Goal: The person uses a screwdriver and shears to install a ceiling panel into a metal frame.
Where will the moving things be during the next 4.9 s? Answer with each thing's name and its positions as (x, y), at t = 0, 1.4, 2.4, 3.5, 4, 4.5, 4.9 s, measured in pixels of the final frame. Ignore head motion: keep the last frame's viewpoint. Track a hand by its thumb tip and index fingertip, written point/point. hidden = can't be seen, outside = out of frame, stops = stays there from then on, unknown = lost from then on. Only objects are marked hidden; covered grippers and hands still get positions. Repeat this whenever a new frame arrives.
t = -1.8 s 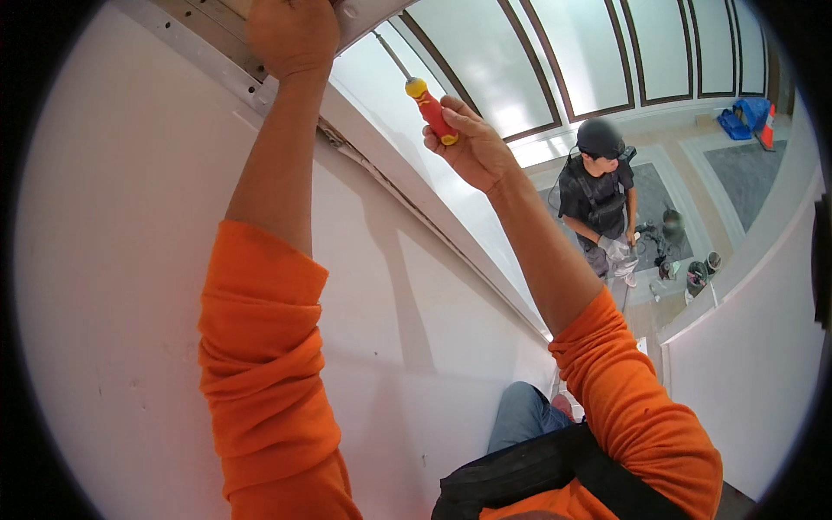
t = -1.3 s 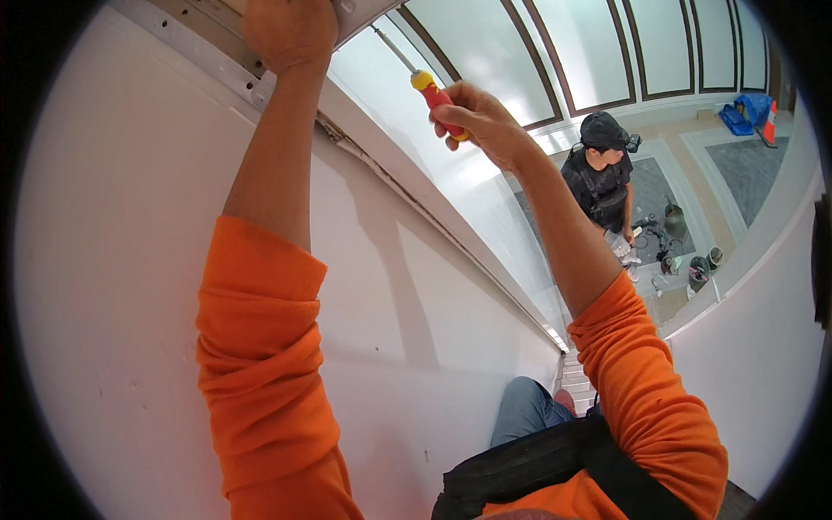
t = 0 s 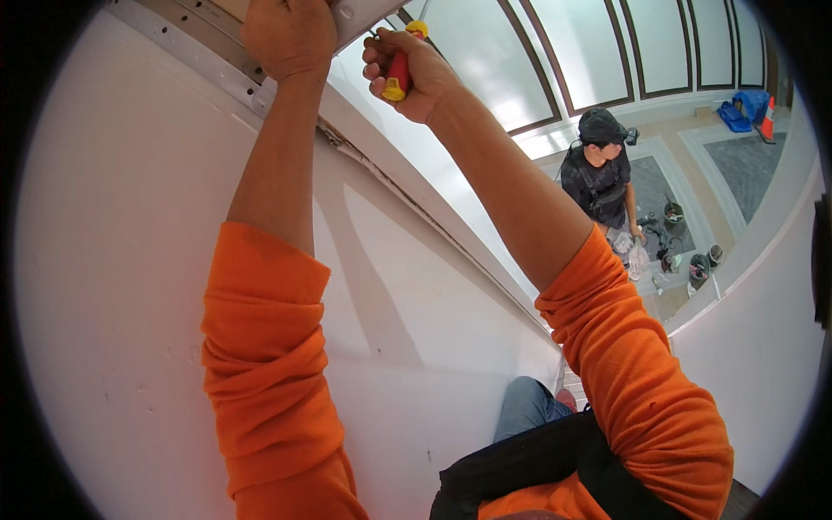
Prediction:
red and yellow screwdriver: (411, 42) (406, 42) (447, 135) (452, 149) (450, 156) (472, 169) (483, 160)
long dark screw: (372, 32) (366, 34) (399, 119) (401, 134) (403, 143) (411, 153) (418, 144)
left hand: outside outside (298, 44)/(319, 55) (307, 81)/(330, 85) (299, 97)/(326, 98) (257, 82)/(307, 93) (239, 45)/(293, 66)
right hand: (379, 31)/(369, 46) (373, 34)/(367, 42) (411, 124)/(397, 128) (416, 133)/(404, 144) (412, 148)/(401, 153) (429, 153)/(411, 162) (432, 148)/(421, 156)

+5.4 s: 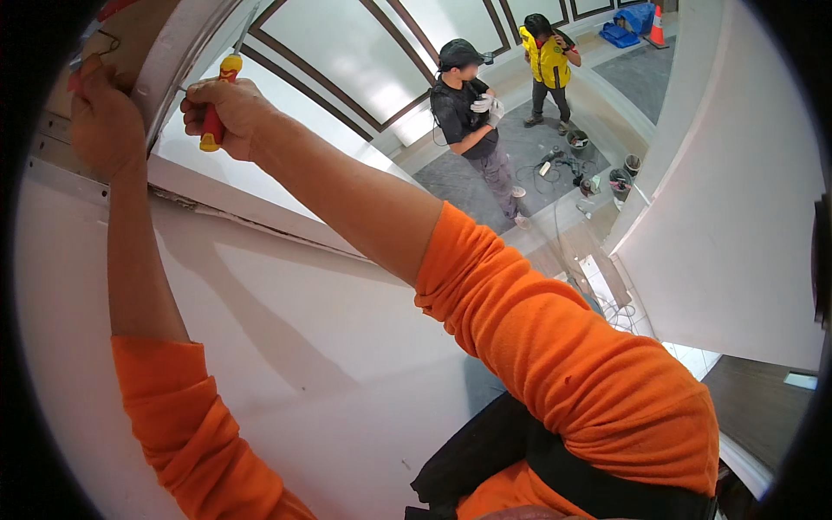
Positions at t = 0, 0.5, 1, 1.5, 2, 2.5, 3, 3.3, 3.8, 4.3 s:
red and yellow screwdriver: (227, 75) (252, 75) (250, 76) (235, 80) (233, 57) (278, 6) outside outside outside outside
red-handled shears: hidden (93, 51) (100, 43) (107, 36) hidden hidden hidden hidden hidden hidden
long dark screw: (181, 88) (210, 82) (210, 81) (190, 87) (188, 63) (214, 1) hidden outside outside outside
left hand: (96, 66)/(103, 64) (124, 28)/(143, 51) (135, 25)/(154, 45) (113, 60)/(113, 46) (109, 36)/(112, 33) unknown
right hand: (190, 85)/(190, 94) (216, 79)/(213, 93) (216, 81)/(216, 96) (201, 81)/(198, 104) (198, 63)/(195, 79) outside/(221, 22) unknown

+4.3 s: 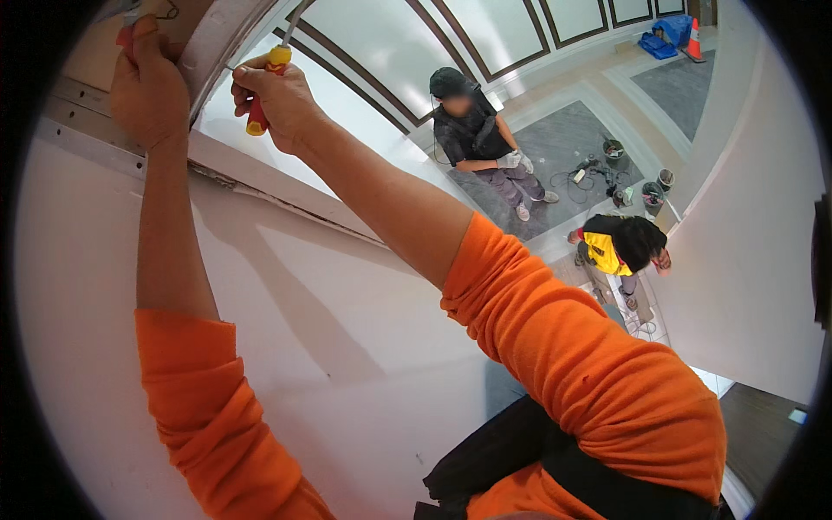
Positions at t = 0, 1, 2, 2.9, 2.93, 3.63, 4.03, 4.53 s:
red and yellow screwdriver: (276, 65) (292, 76) (301, 112) (294, 110) (299, 105) (290, 108) (286, 119) (282, 128)
red-handled shears: (130, 25) hidden hidden (134, 40) (137, 30) (125, 33) (155, 80) (145, 96)
long dark screw: (229, 68) (246, 69) (244, 72) (234, 78) (238, 73) (225, 77) (236, 90) (232, 101)
left hand: (149, 28)/(157, 36) (168, 17)/(183, 39) (152, 21)/(173, 42) (152, 44)/(148, 51) (151, 42)/(149, 50) (142, 39)/(151, 48) (157, 69)/(163, 74) (151, 76)/(166, 73)
right hand: (236, 70)/(240, 76) (260, 77)/(264, 87) (280, 130)/(298, 129) (288, 136)/(299, 119) (288, 134)/(300, 116) (299, 145)/(306, 116) (290, 145)/(293, 128) (288, 157)/(296, 134)

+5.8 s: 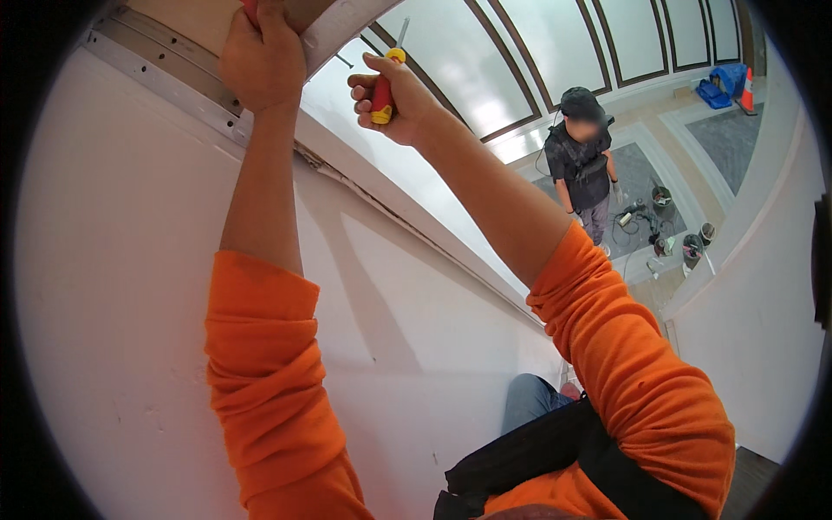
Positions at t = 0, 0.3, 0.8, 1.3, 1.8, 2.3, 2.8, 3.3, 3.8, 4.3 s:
red and yellow screwdriver: (393, 65) (385, 60) (392, 57) (389, 56) (385, 60) (390, 60) (391, 58) (400, 114) (396, 112) (405, 106)
left hand: outside/(276, 10) outside/(279, 1) outside/(282, 5) outside/(283, 3) outside/(281, 8) outside/(279, 5) outside outside outside outside
right hand: (364, 60)/(358, 81) (353, 58)/(350, 74) (353, 60)/(349, 66) (349, 60)/(346, 68) (347, 58)/(344, 71) (349, 61)/(342, 72) (348, 59)/(346, 65) (378, 130)/(392, 132) (374, 127)/(393, 132) (393, 136)/(409, 111)

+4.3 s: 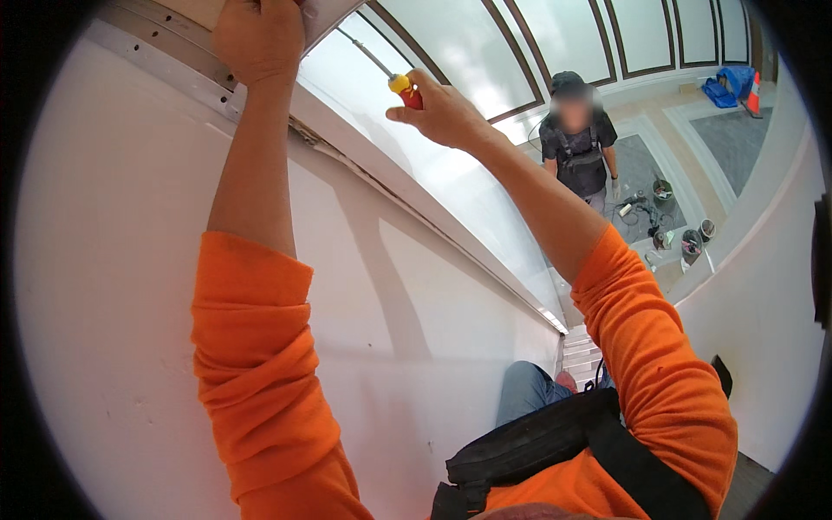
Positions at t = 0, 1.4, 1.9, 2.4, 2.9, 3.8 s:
red and yellow screwdriver: (403, 87) (405, 87) (404, 91) (416, 86) (396, 43) (401, 43)
right hand: (390, 116)/(408, 93) (404, 125)/(415, 99) (397, 129)/(413, 101) (411, 113)/(421, 93) (363, 42)/(359, 59) (365, 44)/(360, 55)

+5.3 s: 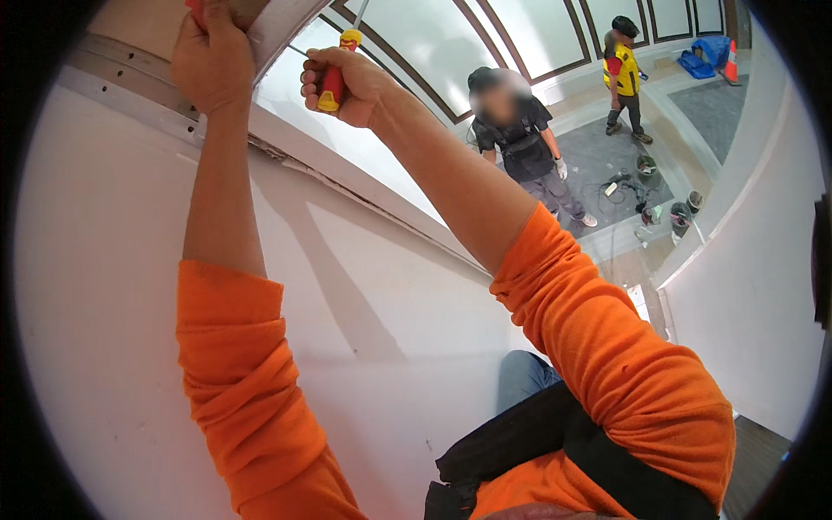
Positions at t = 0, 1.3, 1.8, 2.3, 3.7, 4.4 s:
red and yellow screwdriver: (347, 47) (351, 49) (346, 49) (344, 104) (329, 113) (328, 118)
red-handled shears: (195, 6) (200, 19) (201, 20) hidden hidden (204, 78)
long dark screw: (298, 51) (301, 47) (299, 47) (268, 64) (267, 101) (270, 101)
left hand: outside/(221, 14) outside/(225, 1) outside/(226, 1) (194, 9)/(207, 29) (208, 68)/(224, 75) (216, 71)/(226, 76)
right hand: (311, 50)/(310, 63) (314, 48)/(307, 67) (301, 55)/(302, 60) (321, 118)/(339, 121) (330, 139)/(338, 115) (330, 144)/(340, 122)

